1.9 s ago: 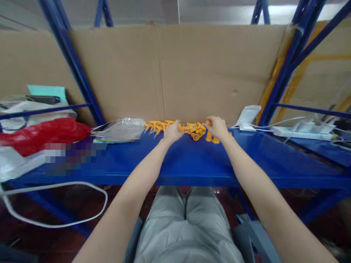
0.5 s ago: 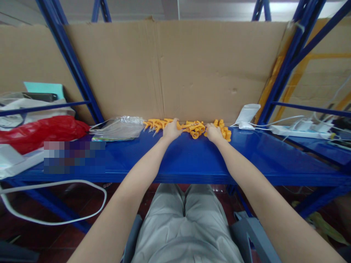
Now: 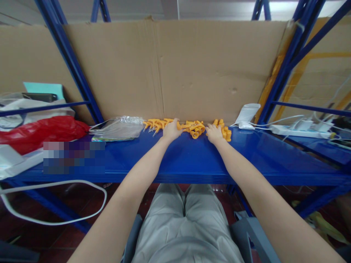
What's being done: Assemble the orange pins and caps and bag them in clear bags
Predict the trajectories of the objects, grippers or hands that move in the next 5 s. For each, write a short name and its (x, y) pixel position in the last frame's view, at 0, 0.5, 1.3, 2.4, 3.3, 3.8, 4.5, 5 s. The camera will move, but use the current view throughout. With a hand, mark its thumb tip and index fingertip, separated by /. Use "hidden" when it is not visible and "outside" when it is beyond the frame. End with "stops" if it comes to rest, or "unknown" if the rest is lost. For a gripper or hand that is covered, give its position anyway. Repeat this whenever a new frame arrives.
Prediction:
orange T-handled pin: (179, 126) (180, 126) (198, 117) (171, 121) hidden hidden hidden hidden
orange T-handled pin: hidden hidden hidden hidden hidden (185, 119) (180, 124) (180, 125)
orange plastic cap: hidden hidden hidden hidden hidden (193, 121) (191, 125) (191, 127)
left hand: (182, 130)/(179, 121) (181, 130)/(179, 121) (195, 130)/(196, 125) (172, 126)/(173, 126) (180, 129)/(176, 123) (184, 125)/(187, 123) (177, 128)/(178, 117) (179, 130)/(180, 119)
right hand: (208, 131)/(203, 129) (207, 129)/(201, 123) (195, 119)/(191, 125) (192, 139)/(187, 134) (196, 128)/(191, 124) (197, 123)/(189, 117) (192, 127)/(188, 123) (195, 131)/(192, 127)

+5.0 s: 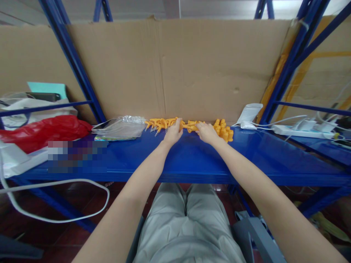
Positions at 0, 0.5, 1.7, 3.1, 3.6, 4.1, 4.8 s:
orange T-handled pin: (182, 125) (182, 124) (182, 126) (175, 128) (176, 129) (177, 128) (184, 125)
orange plastic cap: (192, 127) hidden (192, 126) (205, 120) (216, 116) (210, 130) hidden
left hand: (180, 129)/(182, 119) (179, 129)/(182, 118) (182, 131)/(183, 120) (177, 131)/(176, 123) (177, 133)/(176, 124) (177, 133)/(176, 123) (183, 131)/(186, 121)

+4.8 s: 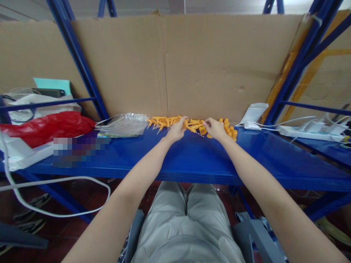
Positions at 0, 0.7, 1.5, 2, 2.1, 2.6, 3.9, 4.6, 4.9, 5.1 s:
orange T-handled pin: (186, 124) (205, 118) (192, 108) (174, 117) (174, 117) (174, 118) hidden hidden hidden hidden
orange T-handled pin: hidden hidden hidden hidden hidden hidden (194, 114) (185, 126) (185, 122) (181, 121)
left hand: (185, 130)/(188, 119) (202, 127)/(201, 128) (190, 120)/(188, 121) (179, 126)/(177, 129) (177, 127)/(177, 130) (181, 125)/(182, 124) (196, 117)/(196, 114) (185, 128)/(190, 123) (184, 126)/(189, 116) (180, 124)/(184, 113)
right hand: (203, 123)/(203, 125) (199, 119)/(201, 124) (198, 125)/(197, 124) (194, 130)/(192, 129) (194, 130)/(191, 129) (196, 132)/(191, 130) (197, 120)/(191, 124) (196, 121)/(201, 128) (196, 117)/(199, 124) (197, 117)/(200, 124)

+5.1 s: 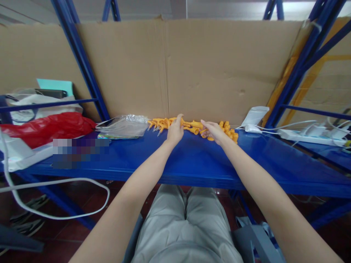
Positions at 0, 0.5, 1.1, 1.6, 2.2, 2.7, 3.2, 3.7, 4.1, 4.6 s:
orange plastic cap: (197, 125) (196, 125) (196, 124) (197, 124) (198, 124) (203, 124) (208, 123) (207, 133) (208, 136) (210, 138)
right hand: (198, 120)/(201, 126) (197, 127)/(197, 123) (199, 123)/(198, 123) (201, 127)/(197, 121) (199, 126)/(197, 120) (206, 127)/(202, 121) (207, 127)/(207, 120) (204, 135)/(204, 132) (209, 137)/(204, 134) (211, 139)/(208, 136)

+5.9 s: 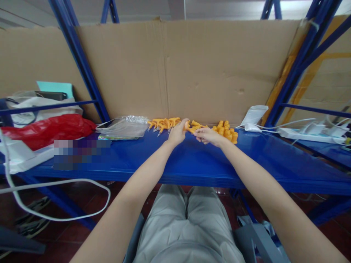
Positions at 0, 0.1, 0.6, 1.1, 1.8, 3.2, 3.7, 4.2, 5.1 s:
orange T-handled pin: (188, 126) (189, 127) (200, 124) (201, 126) (201, 125) (179, 116) (175, 121) (175, 122) hidden
left hand: (185, 131)/(189, 120) (185, 129)/(189, 118) (200, 139)/(199, 139) (197, 138)/(199, 139) (198, 138)/(197, 134) (178, 126)/(176, 126) (179, 130)/(181, 127) (178, 132)/(180, 128) (191, 131)/(195, 131)
right hand: (191, 134)/(195, 137) (190, 137)/(195, 140) (194, 130)/(193, 137) (196, 134)/(193, 137) (193, 133)/(196, 132) (199, 137)/(196, 132) (199, 134)/(195, 132) (200, 136)/(195, 135) (201, 137)/(196, 135)

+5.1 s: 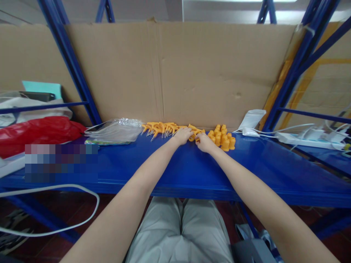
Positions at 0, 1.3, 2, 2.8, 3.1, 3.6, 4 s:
left hand: (188, 135)/(192, 136) (177, 125)/(180, 120) (174, 127)/(179, 123) (174, 127)/(174, 114) (175, 127)/(174, 115) (176, 128)/(175, 115) (175, 129)/(178, 117)
right hand: (198, 142)/(192, 140) (192, 122)/(197, 128) (191, 131)/(193, 125) (190, 124)/(196, 128) (190, 125)/(196, 127) (190, 125)/(196, 127) (190, 126)/(195, 133)

